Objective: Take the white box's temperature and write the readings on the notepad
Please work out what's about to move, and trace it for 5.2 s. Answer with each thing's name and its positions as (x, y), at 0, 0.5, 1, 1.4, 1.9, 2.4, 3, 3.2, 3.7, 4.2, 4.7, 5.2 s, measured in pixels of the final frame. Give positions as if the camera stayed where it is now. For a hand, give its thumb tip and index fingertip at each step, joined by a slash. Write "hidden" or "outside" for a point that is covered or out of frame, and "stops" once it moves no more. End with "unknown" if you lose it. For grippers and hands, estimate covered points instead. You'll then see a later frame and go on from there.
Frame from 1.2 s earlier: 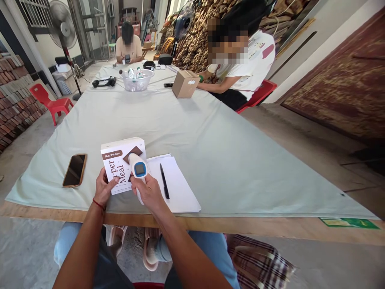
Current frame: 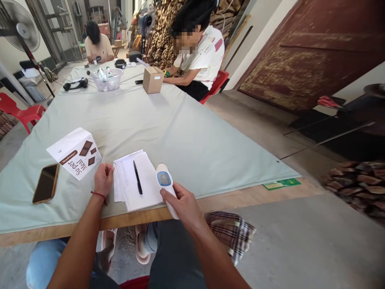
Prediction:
white and blue infrared thermometer: (166, 185) (164, 166) (165, 170) stops
black pen: (138, 177) (138, 177) (137, 170) (138, 183) (151, 190) (149, 186) stops
left hand: (113, 168)/(111, 171) (119, 171)/(118, 168) (121, 176)/(121, 173) (122, 177)/(121, 173) (127, 189)/(124, 175) stops
right hand: (161, 189)/(158, 185) (164, 171)/(165, 161) (142, 176)/(135, 167) (141, 185)/(136, 174) (142, 183)/(137, 177) (134, 188)/(135, 189) stops

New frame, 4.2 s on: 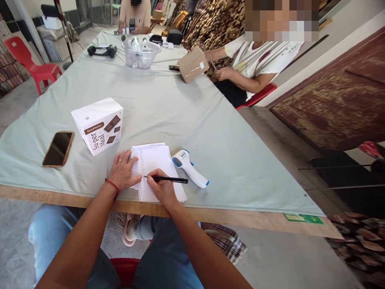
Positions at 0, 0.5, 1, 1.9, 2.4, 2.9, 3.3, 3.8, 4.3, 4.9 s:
white Super Meal box: (99, 125) (99, 125) (99, 125) (99, 125) (99, 125) (99, 125) (99, 125) (99, 125) (104, 132) (110, 140)
white and blue infrared thermometer: (189, 167) (189, 167) (189, 167) (189, 167) (189, 167) (189, 167) (189, 167) (185, 162) (186, 163) (135, 168)
black pen: (166, 178) (168, 179) (169, 178) (172, 179) (169, 178) (168, 178) (172, 180) (157, 169) stops
left hand: (139, 176)/(137, 161) (139, 176)/(137, 160) (139, 176)/(137, 160) (138, 176)/(137, 160) (138, 176)/(137, 160) (139, 176)/(137, 160) (138, 176)/(136, 160) (127, 168)/(127, 160) unknown
right hand: (148, 177)/(149, 179) (149, 177)/(150, 179) (150, 176)/(150, 179) (153, 176)/(152, 178) (151, 175)/(151, 177) (151, 176)/(151, 178) (156, 171)/(154, 171) (180, 166)/(184, 155) (182, 168)/(184, 164) (127, 174)/(127, 180)

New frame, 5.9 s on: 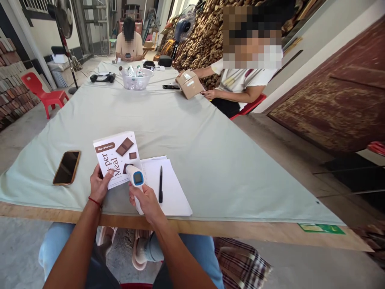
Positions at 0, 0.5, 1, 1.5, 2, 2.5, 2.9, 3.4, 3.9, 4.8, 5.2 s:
white Super Meal box: (117, 158) (113, 157) (94, 149) (96, 152) stops
white and blue infrared thermometer: (137, 183) (149, 190) (197, 191) (193, 180) (199, 182) stops
black pen: (161, 184) (161, 184) (161, 184) (161, 184) (161, 184) (169, 178) (173, 194) (175, 196) (171, 196) stops
left hand: (113, 170)/(109, 164) (110, 171)/(100, 165) (105, 167)/(81, 160) (142, 187)/(138, 173) (150, 197)/(143, 174) (151, 196)/(147, 178) (150, 194)/(146, 177) (144, 192)/(144, 177) stops
right hand: (129, 186)/(131, 193) (144, 194)/(146, 199) (188, 194)/(188, 199) (189, 185)/(192, 178) (167, 177)/(165, 172) (167, 178)/(166, 167) (161, 186)/(155, 181) (155, 193)/(156, 194) stops

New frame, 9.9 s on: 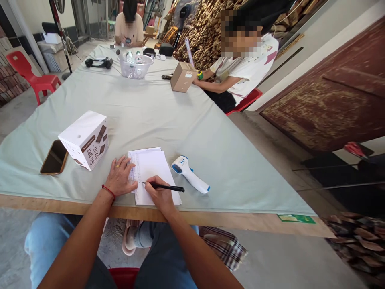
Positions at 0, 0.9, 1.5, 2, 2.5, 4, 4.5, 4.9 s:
white Super Meal box: (85, 140) (85, 140) (99, 149) (112, 156) (112, 155) (93, 139) stops
white and blue infrared thermometer: (189, 174) (184, 168) (168, 179) (124, 186) (123, 185) (194, 185) (186, 169) (180, 171)
black pen: (164, 186) (143, 172) stops
left hand: (134, 183)/(135, 168) (104, 174)/(97, 171) (91, 160)/(89, 156) (103, 165)/(101, 156) (103, 166)/(100, 156) (103, 164)/(84, 151) (128, 167)/(131, 160) (131, 170)/(132, 160)
right hand: (147, 183)/(147, 186) (180, 171)/(187, 161) (161, 182)/(153, 183) (121, 187)/(121, 195) (120, 187)/(117, 188) (180, 185)/(176, 178) (176, 175)/(179, 167) (167, 170)/(161, 164)

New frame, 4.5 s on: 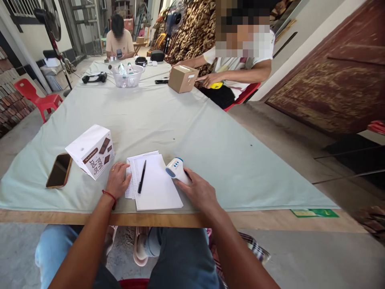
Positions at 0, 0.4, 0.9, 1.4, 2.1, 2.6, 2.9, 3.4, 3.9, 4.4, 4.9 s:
white and blue infrared thermometer: (179, 173) (171, 175) stops
black pen: (142, 177) (142, 177) (142, 183) (165, 194) (162, 194) (161, 193) (162, 194) (163, 195) (162, 191) (175, 196) (175, 199)
left hand: (129, 174)/(131, 167) (132, 177)/(131, 167) (131, 179)/(134, 171) (138, 192)/(138, 174) (137, 191)/(136, 174) (137, 191)/(137, 174) (136, 191)/(136, 174) (133, 181)/(130, 169) (145, 198)/(144, 168) (158, 205)/(159, 167) (159, 207)/(159, 173)
right hand: (176, 179)/(179, 169) (166, 174)/(160, 168) (152, 179)/(149, 180) (149, 188)/(149, 186) (146, 191)/(146, 194) (146, 191)/(146, 194) (146, 191)/(146, 194) (146, 187)/(144, 188) (143, 192)/(143, 167) (154, 195)/(153, 168) (153, 195)/(152, 172)

